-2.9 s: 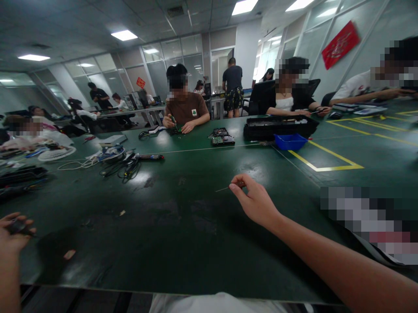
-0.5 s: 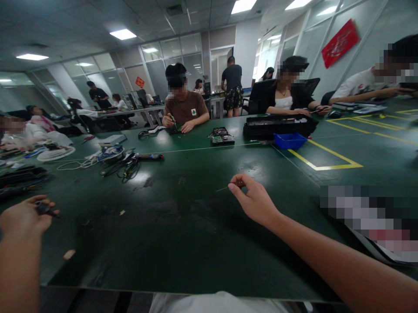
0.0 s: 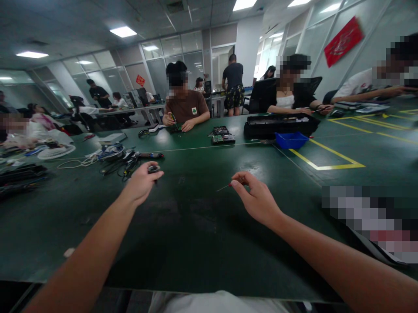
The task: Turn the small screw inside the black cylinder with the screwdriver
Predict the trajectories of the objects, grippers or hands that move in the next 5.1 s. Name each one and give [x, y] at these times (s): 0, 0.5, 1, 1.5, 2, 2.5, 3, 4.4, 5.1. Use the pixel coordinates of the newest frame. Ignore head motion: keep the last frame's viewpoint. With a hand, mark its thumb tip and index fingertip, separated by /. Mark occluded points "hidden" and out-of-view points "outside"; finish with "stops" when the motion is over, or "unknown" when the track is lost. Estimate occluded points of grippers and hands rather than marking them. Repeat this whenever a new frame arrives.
black cylinder with silver rim: [153, 170] [212, 187] [210, 191] stops
left hand: [163, 173]/[158, 164] [221, 196]/[222, 181] [218, 198]/[219, 185] stops
right hand: [233, 181]/[232, 181] [247, 176]/[243, 173] [237, 181]/[235, 181] [235, 182]/[232, 186] [236, 183]/[228, 179] [248, 168]/[243, 174] [239, 176]/[236, 178] [233, 181]/[229, 184] [235, 179]/[233, 180]

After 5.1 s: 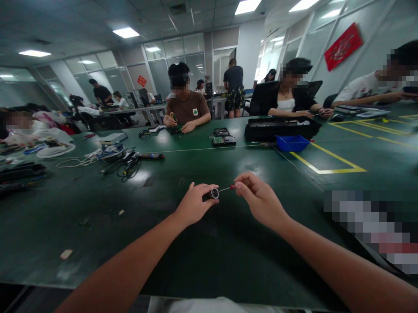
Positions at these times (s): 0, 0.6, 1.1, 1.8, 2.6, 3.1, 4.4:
black cylinder with silver rim: [212, 194] [214, 194] [211, 194] [211, 195] [210, 194] [211, 194] [216, 186]
small red-handled screwdriver: [233, 187] [237, 184] [233, 188] [234, 191] [233, 192] [234, 191] [247, 170]
small round metal insert: [215, 193] [217, 193] [214, 193] [214, 194] [214, 193] [214, 194] [234, 186]
left hand: [218, 201]/[220, 188] [218, 200]/[221, 187] [216, 200]/[219, 188] [216, 200]/[219, 189] [216, 200]/[218, 188] [216, 200]/[219, 188] [227, 190]/[222, 188]
right hand: [237, 182]/[235, 182] [242, 176]/[238, 181] [232, 187]/[232, 187] [235, 183]/[231, 177] [236, 183]/[234, 185] [236, 184]/[233, 183] [258, 168]/[253, 167]

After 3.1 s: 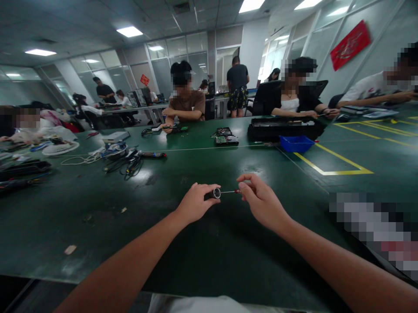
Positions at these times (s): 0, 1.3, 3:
black cylinder with silver rim: [214, 194] [219, 185] [98, 183]
small red-handled screwdriver: [237, 191] [251, 170] [245, 175]
small round metal insert: [217, 193] [237, 186] [106, 193]
left hand: [219, 200]/[221, 188] [230, 190]/[224, 188] [96, 174]/[101, 176]
right hand: [240, 184]/[236, 183] [262, 168]/[257, 167] [253, 172]/[249, 172]

